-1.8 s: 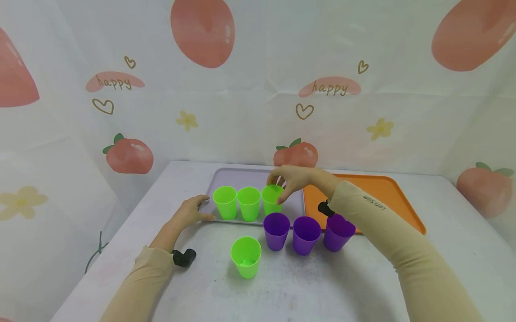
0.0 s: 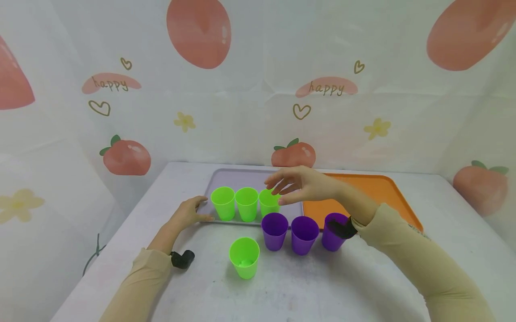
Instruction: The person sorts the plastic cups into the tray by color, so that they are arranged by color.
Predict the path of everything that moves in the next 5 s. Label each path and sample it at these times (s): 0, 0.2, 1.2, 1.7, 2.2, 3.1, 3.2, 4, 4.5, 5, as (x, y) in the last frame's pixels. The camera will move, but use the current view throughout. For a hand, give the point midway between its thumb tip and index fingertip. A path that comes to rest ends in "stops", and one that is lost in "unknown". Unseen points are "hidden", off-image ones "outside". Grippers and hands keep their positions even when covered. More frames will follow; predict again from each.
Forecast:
green plastic cup: (244, 258) (244, 258) (244, 258) (245, 257) (245, 257) (252, 247) (253, 245) (267, 238) (279, 225) (291, 210)
right hand: (270, 195) (270, 204) (245, 251) (236, 256) (235, 256) (242, 247) (244, 245) (258, 236) (273, 224) (286, 208)

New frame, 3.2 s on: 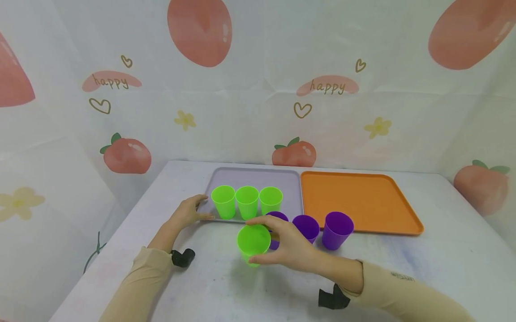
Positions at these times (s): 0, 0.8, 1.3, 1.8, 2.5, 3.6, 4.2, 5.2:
green plastic cup: (254, 244) (267, 237) (280, 224) (292, 209) (303, 197) (306, 187) (304, 186) (300, 193)
right hand: (245, 244) (259, 235) (274, 223) (287, 206) (299, 193) (303, 180) (301, 179) (297, 185)

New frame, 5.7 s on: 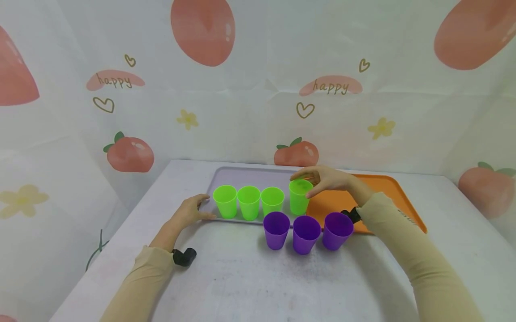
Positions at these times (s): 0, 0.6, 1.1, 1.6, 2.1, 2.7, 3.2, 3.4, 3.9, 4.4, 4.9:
right hand: (297, 188) (296, 192) (297, 194) (297, 198) (303, 188) (342, 177) (385, 195) (393, 204) (402, 216) (404, 219) (405, 219)

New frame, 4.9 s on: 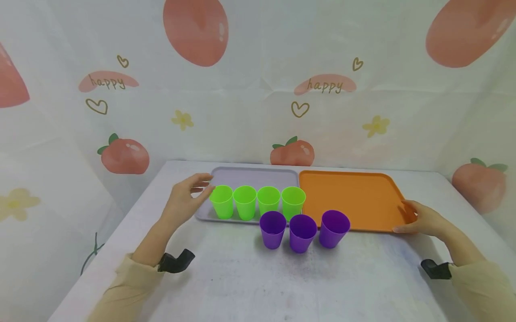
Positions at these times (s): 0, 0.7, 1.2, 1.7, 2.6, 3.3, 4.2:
purple plastic cup: (272, 230) (272, 230) (273, 230) (272, 230) (272, 224) (276, 211) (289, 196)
left hand: (210, 185) (268, 222) (272, 224) (274, 225) (274, 220) (278, 208) (290, 192)

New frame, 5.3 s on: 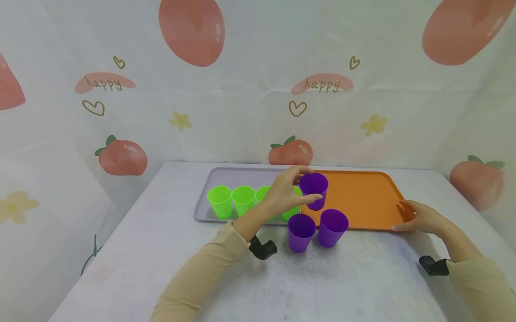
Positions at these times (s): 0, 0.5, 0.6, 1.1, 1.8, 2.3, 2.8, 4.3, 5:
purple plastic cup: (314, 191) (318, 198) (318, 200) stops
left hand: (316, 186) (321, 195) (321, 196) (321, 200) (321, 198) (322, 207) (310, 222) (304, 229) (303, 228)

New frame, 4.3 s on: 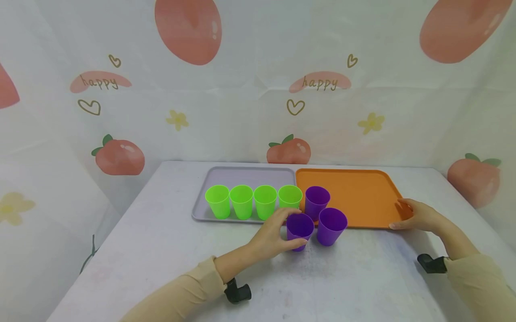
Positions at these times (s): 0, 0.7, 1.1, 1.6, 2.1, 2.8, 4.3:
purple plastic cup: (299, 232) (299, 232) (300, 230) (300, 226) (300, 222) (307, 211) (338, 184)
left hand: (302, 228) (302, 227) (302, 226) (302, 222) (302, 218) (310, 208) (340, 179)

